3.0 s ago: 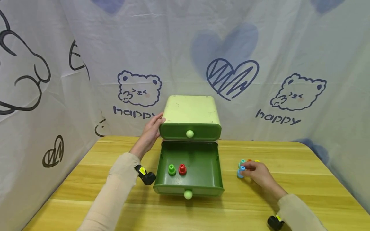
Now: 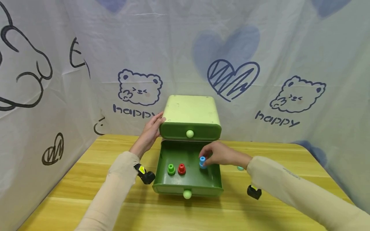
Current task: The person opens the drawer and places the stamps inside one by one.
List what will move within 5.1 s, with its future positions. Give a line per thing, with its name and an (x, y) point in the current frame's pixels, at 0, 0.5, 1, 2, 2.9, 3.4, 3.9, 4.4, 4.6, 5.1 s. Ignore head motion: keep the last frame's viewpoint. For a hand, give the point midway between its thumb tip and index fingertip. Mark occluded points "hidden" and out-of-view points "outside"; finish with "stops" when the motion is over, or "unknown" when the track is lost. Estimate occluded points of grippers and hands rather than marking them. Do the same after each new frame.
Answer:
blue stamp: (203, 162) (196, 166) (193, 166) stops
green middle drawer: (188, 175) (188, 175) (188, 175) (188, 175) (188, 175) (188, 175) (188, 175) (190, 168) (189, 165) (189, 157)
right hand: (200, 160) (194, 164) (192, 164) (194, 168) (191, 196) (185, 196) (183, 195) (185, 181) (184, 177) (185, 165)

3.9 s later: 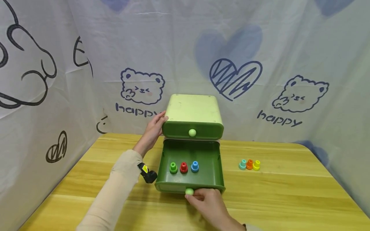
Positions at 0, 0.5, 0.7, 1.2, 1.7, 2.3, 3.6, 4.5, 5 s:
green middle drawer: (190, 173) (192, 167) (191, 164) (191, 156) (192, 148) stops
right hand: (185, 193) (188, 180) (186, 176) (187, 164) (188, 155) (188, 150) (190, 163) (188, 163) (189, 166)

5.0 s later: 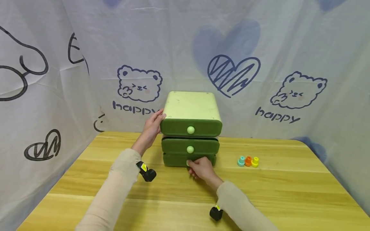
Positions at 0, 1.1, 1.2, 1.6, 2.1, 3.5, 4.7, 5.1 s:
green bottom drawer: (190, 160) (189, 169) (190, 170) (190, 172) (190, 175) (189, 182) stops
right hand: (187, 164) (187, 178) (187, 179) (187, 182) (188, 187) (197, 206) (250, 156) (250, 157)

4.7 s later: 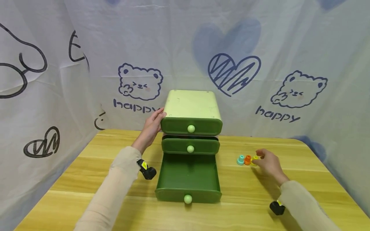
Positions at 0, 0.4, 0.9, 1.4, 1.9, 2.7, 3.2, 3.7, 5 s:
yellow stamp: (255, 160) (255, 160) (257, 158) (249, 155) (234, 157) (201, 162) (191, 165) (183, 169) (184, 177)
right hand: (249, 154) (250, 156) (251, 155) (244, 151) (228, 152) (197, 159) (189, 162) (180, 167) (181, 174)

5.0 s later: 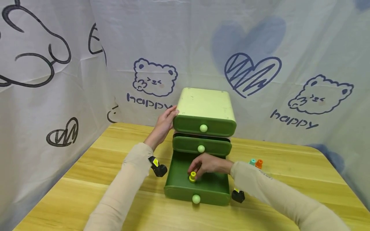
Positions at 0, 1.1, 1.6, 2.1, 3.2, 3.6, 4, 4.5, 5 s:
orange stamp: (259, 164) (259, 164) (259, 164) (261, 165) (261, 165) (263, 164) (262, 161) (250, 161) (239, 164)
right hand: (191, 173) (240, 150) (255, 155) (253, 160) (252, 162) (255, 162) (253, 157) (242, 159) (232, 162)

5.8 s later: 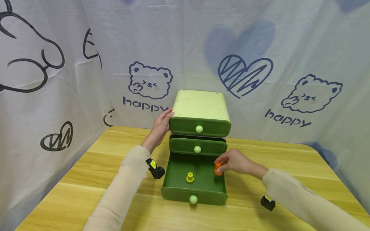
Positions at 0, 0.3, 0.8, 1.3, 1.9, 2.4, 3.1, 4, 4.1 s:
orange stamp: (218, 169) (213, 171) (207, 175) (201, 177) stops
right hand: (213, 164) (208, 166) (204, 173) (199, 176) (197, 176) (204, 167) (235, 155) (245, 158) (244, 158)

